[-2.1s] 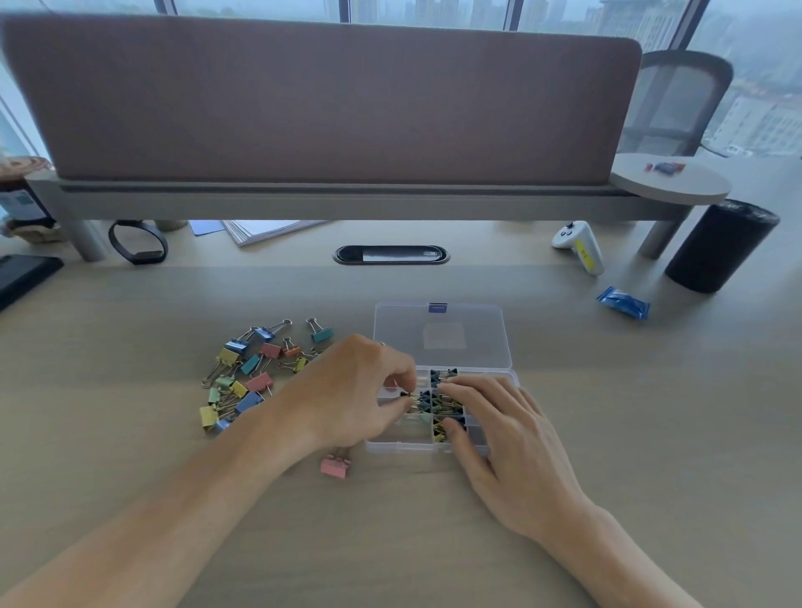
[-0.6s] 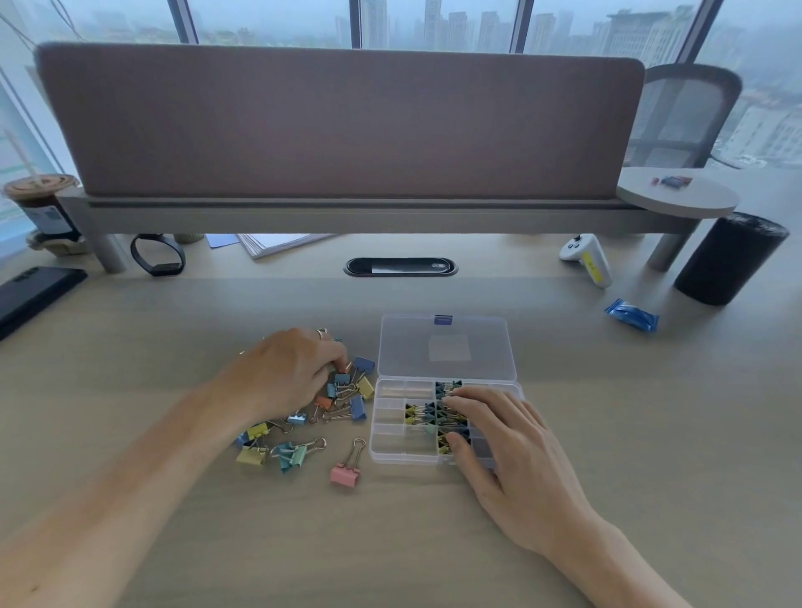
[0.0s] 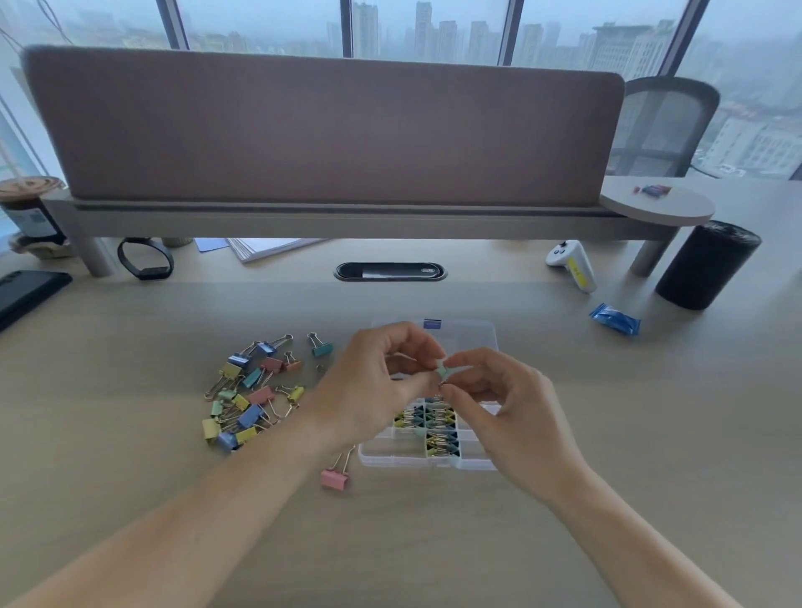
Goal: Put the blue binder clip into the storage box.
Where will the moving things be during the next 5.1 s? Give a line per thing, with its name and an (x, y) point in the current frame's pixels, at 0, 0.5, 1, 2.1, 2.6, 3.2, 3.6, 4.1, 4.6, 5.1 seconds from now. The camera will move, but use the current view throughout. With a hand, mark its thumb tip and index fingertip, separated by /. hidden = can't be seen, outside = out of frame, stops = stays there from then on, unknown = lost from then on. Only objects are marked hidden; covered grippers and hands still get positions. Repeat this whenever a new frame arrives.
small light green binder clip: (441, 371) (463, 402) (467, 406) hidden (461, 413) (461, 413) (461, 413) hidden hidden hidden
small blue binder clip: (330, 383) (330, 383) (330, 383) (330, 383) hidden hidden hidden (456, 387) (477, 410) (478, 412)
left hand: (442, 381)/(439, 365) (409, 385)/(415, 380) (466, 404)/(468, 398) (459, 407)/(472, 401) (351, 348)/(354, 348) (331, 382)/(325, 372) (342, 378)/(336, 360) (464, 398)/(460, 381) (460, 410)/(465, 396) (464, 412)/(469, 398)
right hand: (443, 388)/(442, 373) (475, 406)/(466, 406) (475, 408)/(467, 411) (461, 423)/(472, 408) (466, 420)/(476, 405) (473, 401)/(473, 408) (475, 399)/(475, 406) (462, 384)/(462, 385) (481, 411)/(479, 411) (483, 418)/(479, 415)

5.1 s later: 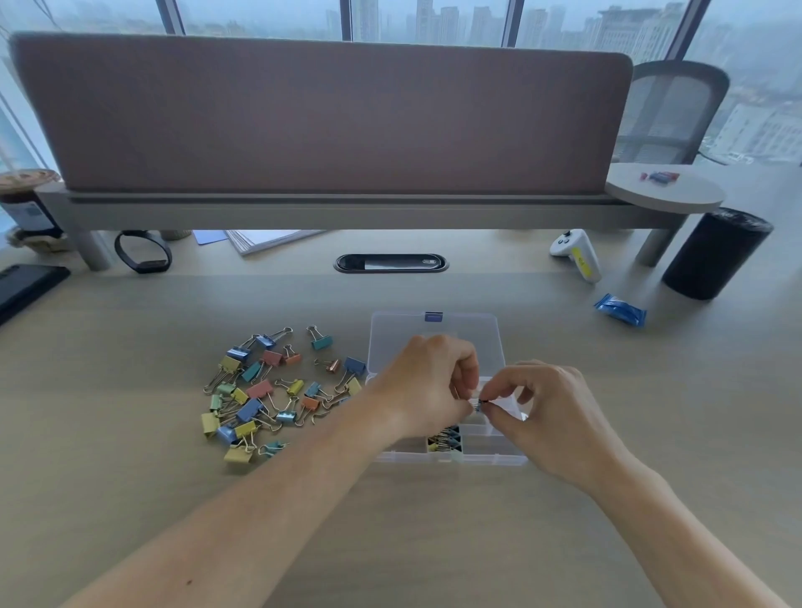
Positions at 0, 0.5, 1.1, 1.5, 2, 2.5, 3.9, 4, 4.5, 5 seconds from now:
small green binder clip: (226, 389) (226, 389) (226, 389) (226, 389) hidden hidden (477, 405) (477, 406) (478, 407) hidden
left hand: (465, 405)/(471, 390) (469, 410)/(477, 387) (399, 353)/(400, 351) (230, 373)/(237, 364) (250, 394)/(255, 371) (296, 357)/(294, 342) (463, 405)/(480, 385) (465, 406)/(479, 386) (466, 404)/(480, 384) (460, 400)/(478, 381)
right hand: (485, 411)/(481, 408) (484, 413)/(480, 401) (481, 409)/(470, 400) (480, 409)/(471, 402) (482, 411)/(472, 405) (480, 410)/(473, 401) (495, 416)/(485, 414) (491, 417)/(479, 424) (494, 405)/(475, 425) (486, 417)/(478, 416)

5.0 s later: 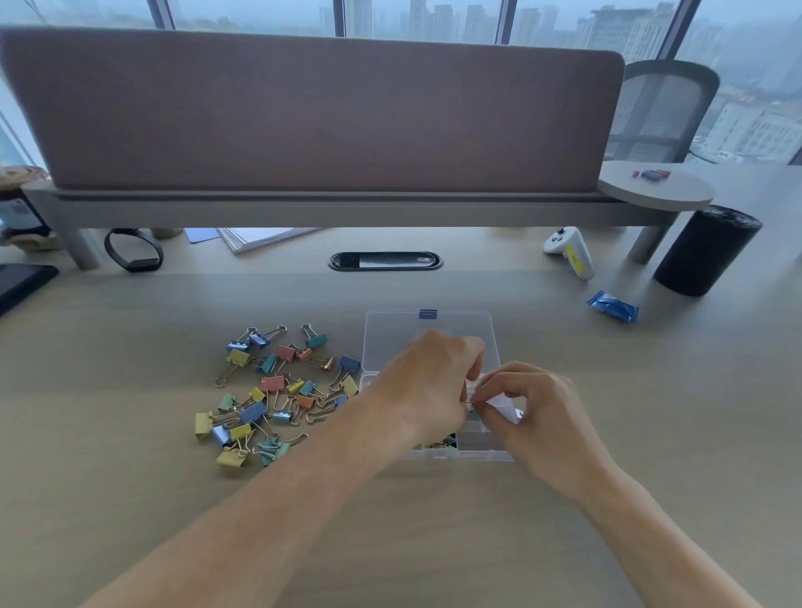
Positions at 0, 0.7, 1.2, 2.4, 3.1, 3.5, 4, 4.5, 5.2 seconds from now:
small yellow binder clip: (294, 386) (294, 386) hidden hidden (477, 399) (482, 404) (486, 409) (477, 411) (474, 410)
left hand: (455, 397)/(473, 378) (467, 404)/(472, 382) (404, 361)/(422, 359) (338, 365)/(335, 357) (478, 401)/(484, 386) (490, 406)/(494, 377) (446, 402)/(479, 373) (441, 391)/(473, 368) (471, 408)/(482, 390)
right hand: (481, 414)/(472, 412) (482, 404)/(466, 416) (483, 407)/(468, 417) (493, 399)/(466, 417) (494, 403)/(475, 417) (486, 415)/(492, 402) (495, 414)/(491, 410) (490, 419)/(482, 415) (492, 423)/(482, 418)

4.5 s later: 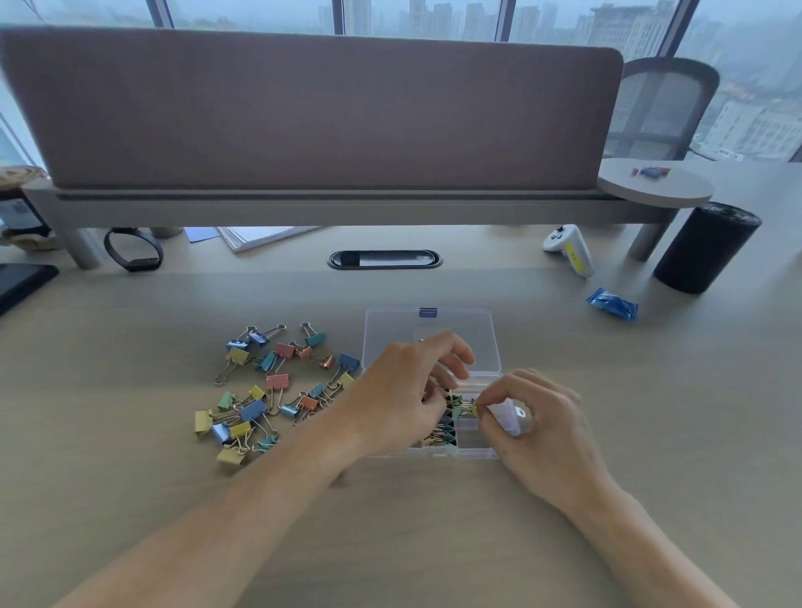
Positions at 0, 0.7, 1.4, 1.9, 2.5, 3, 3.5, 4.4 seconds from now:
small orange binder clip: (328, 361) (328, 361) (328, 361) (337, 347) (474, 387) (469, 358) (470, 381) (476, 405)
left hand: (440, 389)/(472, 366) (470, 405)/(481, 387) (320, 351)/(336, 342) (334, 352)/(335, 341) (476, 390)/(470, 383) (476, 374)/(484, 335) (465, 379)/(470, 380) (471, 403)/(481, 403)

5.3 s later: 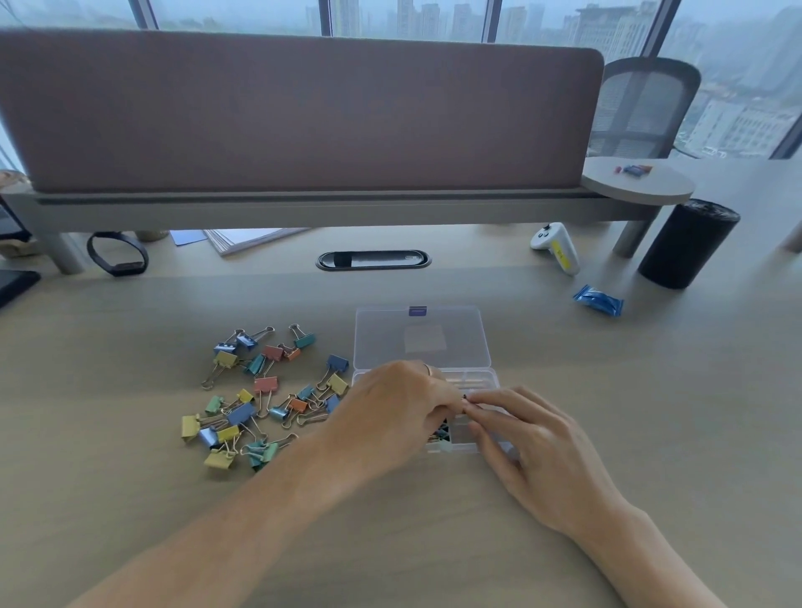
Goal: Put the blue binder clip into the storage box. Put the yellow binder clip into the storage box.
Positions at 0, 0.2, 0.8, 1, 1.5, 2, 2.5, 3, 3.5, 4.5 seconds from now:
left hand: (456, 401)/(471, 409) (437, 410)/(460, 414) (434, 424)/(459, 411) (436, 427)/(457, 410) (407, 414)/(431, 397) (398, 409)/(407, 401) (290, 358)/(308, 349) (276, 406)/(282, 390) (244, 366)/(250, 337) (320, 395)/(315, 388)
right hand: (480, 421)/(464, 407) (480, 424)/(465, 407) (480, 429)/(468, 417) (479, 431)/(469, 420) (478, 430)/(469, 412) (466, 426)/(455, 388) (473, 423)/(460, 380) (482, 425)/(465, 397) stops

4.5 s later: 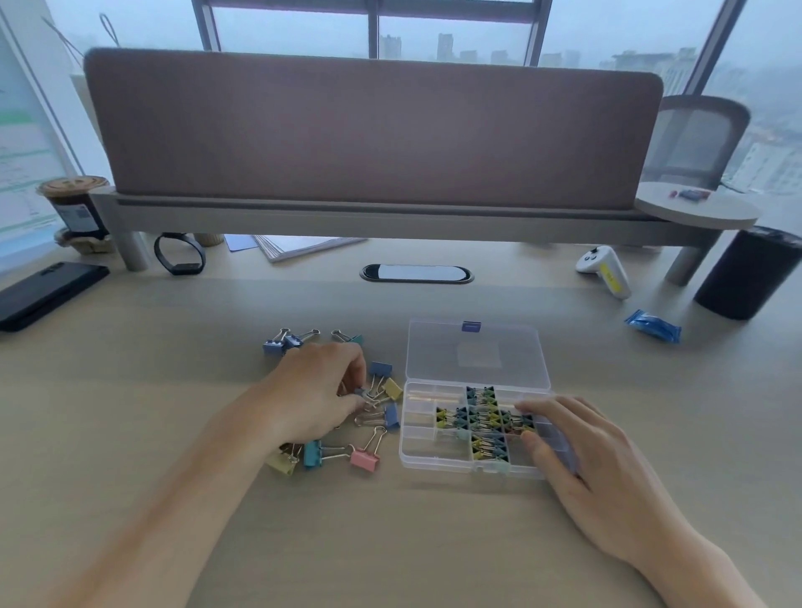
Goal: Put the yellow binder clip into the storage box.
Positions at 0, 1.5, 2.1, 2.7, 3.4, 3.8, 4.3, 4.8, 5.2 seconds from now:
small orange binder clip: hidden hidden hidden hidden hidden hidden hidden (368, 370) (382, 382)
left hand: (364, 397)/(361, 389) (428, 406)/(423, 380) (428, 406)/(423, 391) (430, 404)/(436, 381) (424, 410)/(428, 380) (426, 410)/(429, 390) (352, 356)/(357, 350) (375, 371)/(375, 362) (374, 361)/(384, 360)
right hand: (533, 429)/(514, 409) (434, 405)/(432, 394) (439, 409)/(432, 407) (440, 409)/(433, 408) (445, 413)/(433, 408) (443, 412)/(429, 414) (440, 414)/(428, 415) (442, 412)/(428, 414) (444, 408)/(430, 411)

